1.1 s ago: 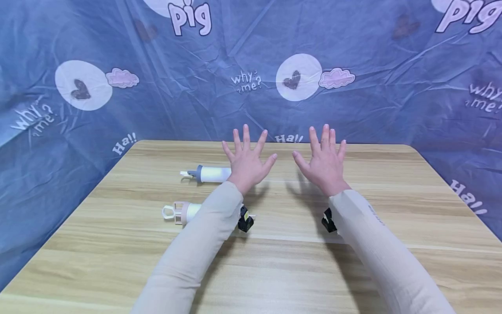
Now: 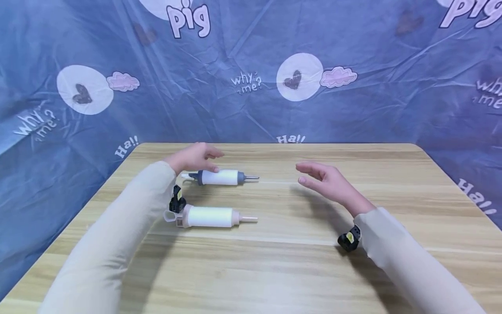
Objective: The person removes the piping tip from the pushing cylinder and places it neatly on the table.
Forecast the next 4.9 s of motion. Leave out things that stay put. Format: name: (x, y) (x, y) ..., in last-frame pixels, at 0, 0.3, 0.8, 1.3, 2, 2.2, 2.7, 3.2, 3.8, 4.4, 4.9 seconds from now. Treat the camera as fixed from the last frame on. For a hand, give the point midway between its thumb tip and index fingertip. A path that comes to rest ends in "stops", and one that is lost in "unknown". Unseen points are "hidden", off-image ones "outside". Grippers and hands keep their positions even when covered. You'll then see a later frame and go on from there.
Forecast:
white piping cylinder with blue-gray plunger: (219, 178) (219, 178) (219, 179) (220, 179) (218, 180) (218, 176) (225, 174) (243, 176) (262, 184) stops
blue-gray screw ring: (241, 178) (241, 178) (240, 179) (241, 179) (238, 181) (239, 178) (248, 174) (268, 178) (288, 185) stops
blue-gray piping tip: (252, 178) (252, 178) (251, 179) (252, 179) (249, 182) (250, 178) (260, 176) (280, 179) hidden hidden hidden
left hand: (225, 163) (223, 168) (227, 175) (228, 178) (226, 180) (226, 178) (233, 174) (253, 177) (273, 186) (276, 189) (276, 189)
right hand: (304, 173) (305, 183) (307, 189) (309, 190) (310, 193) (308, 193) (305, 190) (303, 182) (296, 185) (294, 188) (294, 190)

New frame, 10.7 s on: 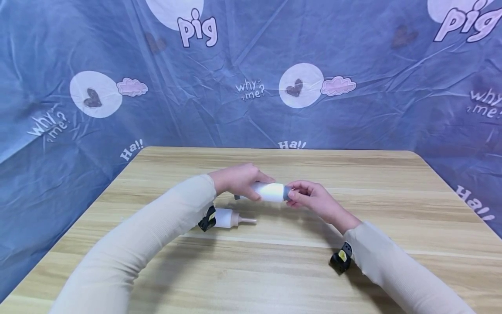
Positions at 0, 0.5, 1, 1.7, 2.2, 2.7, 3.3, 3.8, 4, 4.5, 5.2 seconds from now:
white piping cylinder with blue-gray plunger: (263, 191) (262, 192) (261, 192) (261, 193) (262, 192) (260, 193) (248, 188) (234, 186) (230, 185) (223, 184) (220, 186)
left hand: (273, 194) (272, 194) (271, 194) (271, 194) (272, 195) (270, 195) (258, 189) (243, 187) (238, 186) (230, 184) (227, 186)

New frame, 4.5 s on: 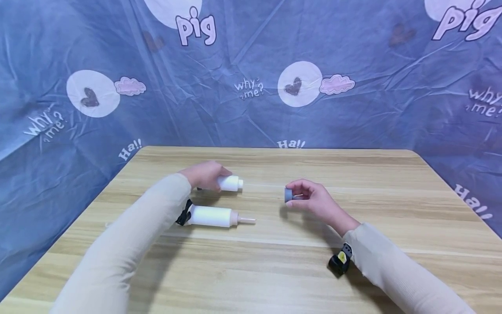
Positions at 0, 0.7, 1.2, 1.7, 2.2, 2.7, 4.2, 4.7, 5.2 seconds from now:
left hand: (229, 183) (226, 185) (226, 184) (225, 184) (225, 185) (239, 178) (286, 193) stops

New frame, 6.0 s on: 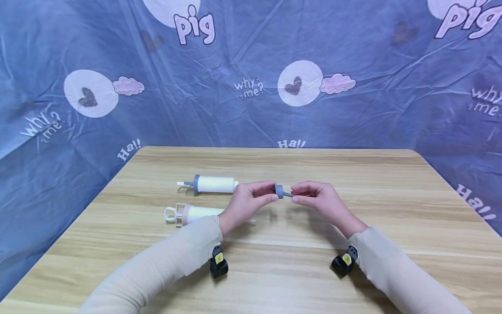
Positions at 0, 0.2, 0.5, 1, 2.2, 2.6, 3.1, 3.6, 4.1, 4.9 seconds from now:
blue-gray screw ring: (279, 191) (278, 190) (278, 190) (278, 193) (282, 195) (283, 195) (283, 192) (286, 191) (296, 182) (318, 175)
blue-gray piping tip: (288, 194) (288, 194) (288, 194) (288, 193) (273, 196) (272, 195) (273, 193) (276, 193) (286, 184) (295, 175)
left hand: (283, 191) (281, 190) (281, 190) (282, 193) (284, 194) (285, 194) (286, 193) (289, 192) (299, 183) (303, 172)
right hand: (298, 195) (298, 196) (299, 196) (298, 195) (292, 197) (292, 196) (291, 194) (290, 194) (300, 185) (323, 175)

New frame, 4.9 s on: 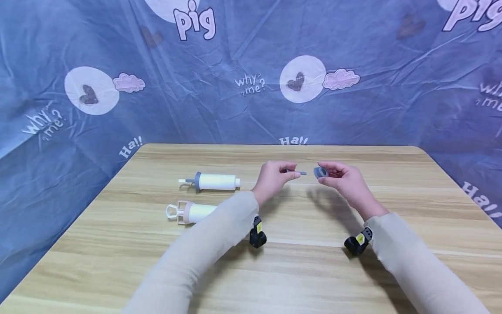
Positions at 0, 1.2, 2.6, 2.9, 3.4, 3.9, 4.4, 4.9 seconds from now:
blue-gray screw ring: (320, 173) (330, 185) stops
blue-gray piping tip: (297, 173) (304, 183) stops
left hand: (305, 170) (315, 181) (313, 184) (313, 184) (317, 177) (309, 167) (234, 195) (226, 205)
right hand: (325, 173) (335, 186) (334, 186) (334, 186) (333, 186) (334, 183) (336, 180) (335, 177)

